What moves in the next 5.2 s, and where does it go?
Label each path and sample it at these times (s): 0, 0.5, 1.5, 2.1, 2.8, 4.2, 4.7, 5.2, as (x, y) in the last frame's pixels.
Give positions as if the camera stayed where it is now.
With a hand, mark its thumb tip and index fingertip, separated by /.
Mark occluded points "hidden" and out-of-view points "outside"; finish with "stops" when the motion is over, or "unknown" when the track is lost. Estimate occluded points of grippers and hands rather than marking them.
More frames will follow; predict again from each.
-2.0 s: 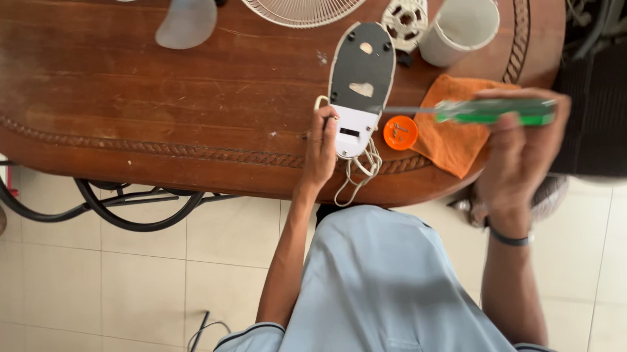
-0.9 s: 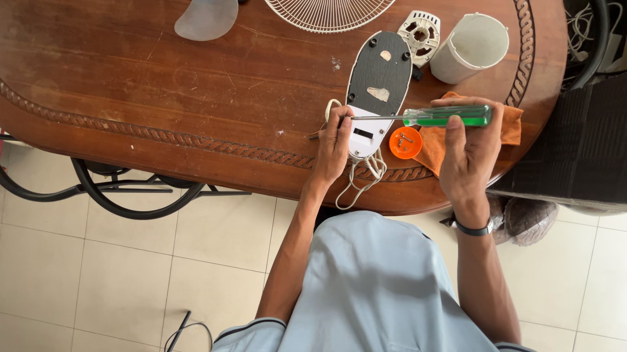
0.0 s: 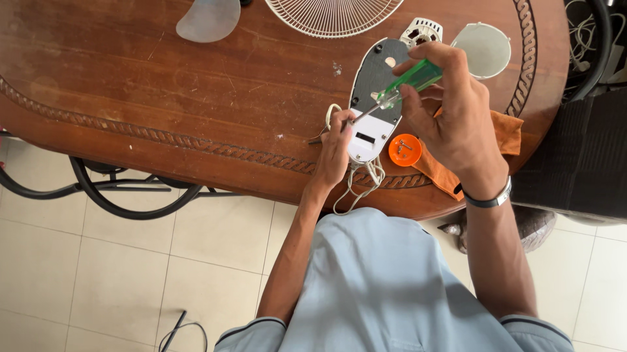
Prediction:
green-handled screwdriver: (397, 91) (395, 88) (399, 78) (404, 77) (406, 74) (404, 72) (395, 72) (392, 72)
left hand: (347, 126)/(354, 120) (351, 133)/(351, 120) (352, 132)/(353, 116) (352, 135)/(355, 119) (353, 134)/(358, 118) (356, 132)/(363, 123) (358, 133)/(365, 122) (359, 132)/(367, 119)
right hand: (403, 86)/(419, 57) (400, 79)/(412, 47) (415, 57)/(427, 15) (414, 52)/(433, 34) (422, 56)/(435, 23) (411, 48)/(430, 19) (411, 47)/(415, 30) (400, 51)/(412, 18)

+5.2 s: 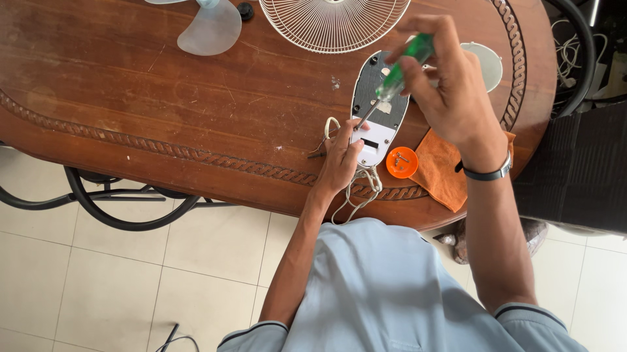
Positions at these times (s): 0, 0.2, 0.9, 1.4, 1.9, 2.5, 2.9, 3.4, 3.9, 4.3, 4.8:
green-handled screwdriver: (393, 82) (394, 86) (392, 88) (388, 92) (390, 93) (397, 93) (401, 93) (404, 98) (406, 96) (410, 98) (403, 111)
oval black and white fan base with motor and cord: (380, 109) (381, 109) (378, 111) (378, 114) (377, 118) (367, 113) (372, 114) (378, 114) stops
small metal screw: (356, 128) (357, 128) (357, 130) (357, 133) (357, 137) (352, 132) (354, 135) stops
left hand: (358, 141)/(366, 128) (358, 142)/(366, 128) (359, 144)/(357, 128) (362, 147)/(361, 133) (358, 151)/(358, 139) (352, 148)/(353, 133) (357, 148)/(357, 133) (362, 144)/(362, 134) (353, 144)/(359, 142) stops
right hand: (401, 62)/(411, 33) (392, 59)/(406, 40) (394, 64)/(410, 44) (394, 75)/(402, 45) (400, 74)/(414, 49) (410, 72)/(426, 57) (417, 62)/(432, 55) (414, 69)/(435, 67) (412, 84)/(444, 61) (435, 83)/(450, 71) (405, 102)/(441, 94)

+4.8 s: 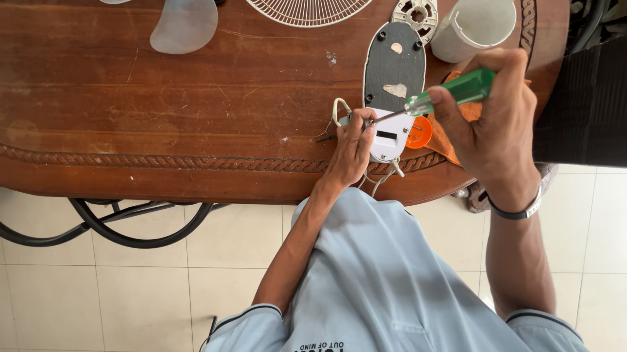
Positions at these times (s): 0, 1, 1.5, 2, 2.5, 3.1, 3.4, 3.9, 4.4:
green-handled screwdriver: (431, 101) (427, 90) (433, 82) (424, 124) (413, 133) (406, 149) (413, 158) (409, 165) (405, 155)
oval black and white fan base with motor and cord: (394, 93) (394, 95) (396, 95) (403, 99) (400, 99) (393, 105) (392, 112) (393, 116) (396, 118)
small metal screw: (371, 122) (374, 122) (373, 122) (383, 131) (381, 133) (376, 146) (382, 153) (378, 161) (375, 160)
left hand: (369, 127)/(374, 123) (368, 128)/(377, 125) (374, 127)/(379, 126) (383, 136)/(392, 133) (379, 135)/(392, 119) (372, 146)/(367, 109) (371, 155)/(363, 115) (373, 158)/(361, 119) (380, 162)/(366, 121)
right hand: (433, 90)/(476, 75) (424, 66)/(461, 42) (459, 55)/(475, 44) (399, 126)/(407, 119) (384, 134)/(398, 129) (381, 147)/(387, 141) (388, 157)/(393, 153) (384, 166)/(388, 162) (378, 161)/(381, 158)

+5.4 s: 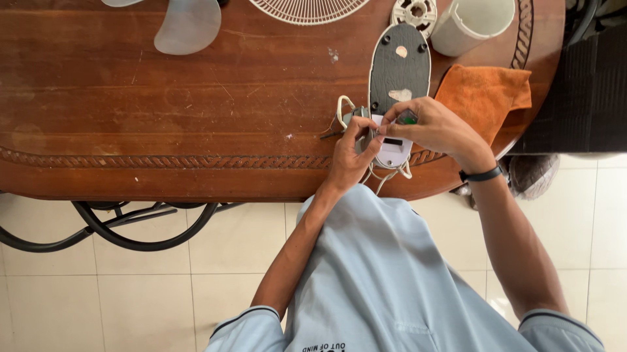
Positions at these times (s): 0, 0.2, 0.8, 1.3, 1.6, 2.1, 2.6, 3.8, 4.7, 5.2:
green-handled screwdriver: (407, 119) (408, 118) (405, 119) (399, 121) (397, 122) (468, 110) (438, 97) (432, 89) (406, 85) (414, 76)
oval black and white fan base with motor and cord: (399, 95) (400, 93) (396, 94) (392, 94) (390, 95) (391, 88) (400, 85) (401, 78) (399, 90) (402, 84)
small metal screw: (378, 129) (377, 128) (376, 129) (371, 130) (367, 130) (365, 119) (372, 113) (371, 106) (376, 107) (377, 108)
left hand: (382, 137)/(375, 129) (382, 137)/(376, 130) (380, 137)/(371, 132) (376, 137)/(370, 129) (371, 134)/(365, 132) (370, 123)/(362, 127) (376, 119)/(368, 120) (376, 111)/(368, 113) (380, 114)/(375, 109) (381, 116)/(378, 107)
right hand: (383, 130)/(386, 130) (382, 130)/(387, 130) (379, 127)/(385, 131) (375, 128)/(377, 129) (372, 127)/(378, 128) (590, 43)/(540, 99) (520, 20)/(499, 83) (516, 12)/(496, 75) (406, 60)/(414, 23) (409, 50)/(425, 5)

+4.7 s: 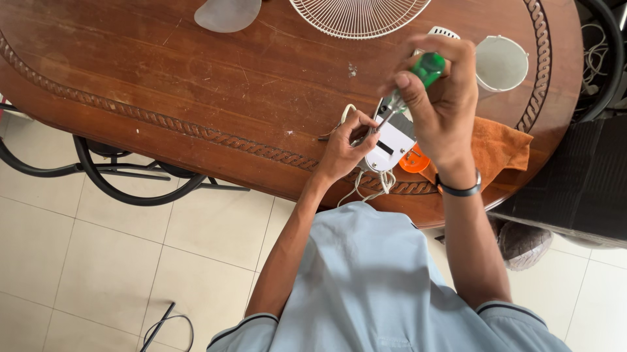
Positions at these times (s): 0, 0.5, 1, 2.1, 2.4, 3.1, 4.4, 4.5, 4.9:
green-handled screwdriver: (402, 97) (410, 92) (412, 95) (416, 93) (416, 89) (420, 83) (446, 92) (444, 93) (444, 99)
oval black and white fan base with motor and cord: (400, 119) (404, 114) (401, 108) (400, 107) (401, 105) (403, 105) (410, 111) (409, 108) (404, 106)
left hand: (379, 136)/(375, 131) (379, 138)/(378, 130) (373, 131)/(374, 125) (369, 131)/(378, 125) (363, 132)/(375, 119) (364, 130)/(378, 119) (375, 132)/(386, 125) (374, 130)/(385, 124) (370, 129)/(382, 122)
right hand: (405, 74)/(418, 47) (410, 68)/(430, 35) (411, 73)/(455, 36) (413, 66)/(438, 48) (434, 70)/(442, 39) (440, 57)/(453, 31) (462, 55)/(481, 44) (455, 72)/(482, 60) (453, 82)/(486, 71)

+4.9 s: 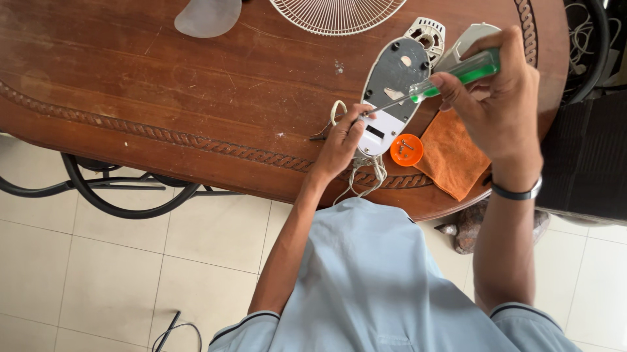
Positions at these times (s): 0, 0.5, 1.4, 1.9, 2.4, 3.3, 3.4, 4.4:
green-handled screwdriver: (431, 87) (440, 93) (415, 134) (430, 170) (417, 161) (432, 158) (445, 159) (414, 135)
oval black and white fan base with motor and cord: (393, 97) (390, 97) (408, 101) (405, 98) (402, 95) (390, 102) (394, 102) (414, 109)
small metal screw: (363, 114) (364, 113) (386, 118) hidden hidden hidden hidden hidden
small metal screw: hidden hidden hidden hidden hidden hidden (424, 147) (392, 136)
left hand: (360, 122)/(373, 114) (364, 119)/(372, 118) (381, 119)/(387, 123) (376, 117)/(384, 122) (378, 118)/(383, 124) (365, 131)/(372, 116) (368, 139)/(375, 117) (389, 146)/(396, 124)
right hand: (439, 69)/(471, 56) (480, 72)/(491, 65) (390, 124)/(396, 114) (420, 163)/(424, 164) (409, 156)/(415, 155) (422, 147)/(426, 150) (433, 146)/(434, 148) (390, 141)/(401, 139)

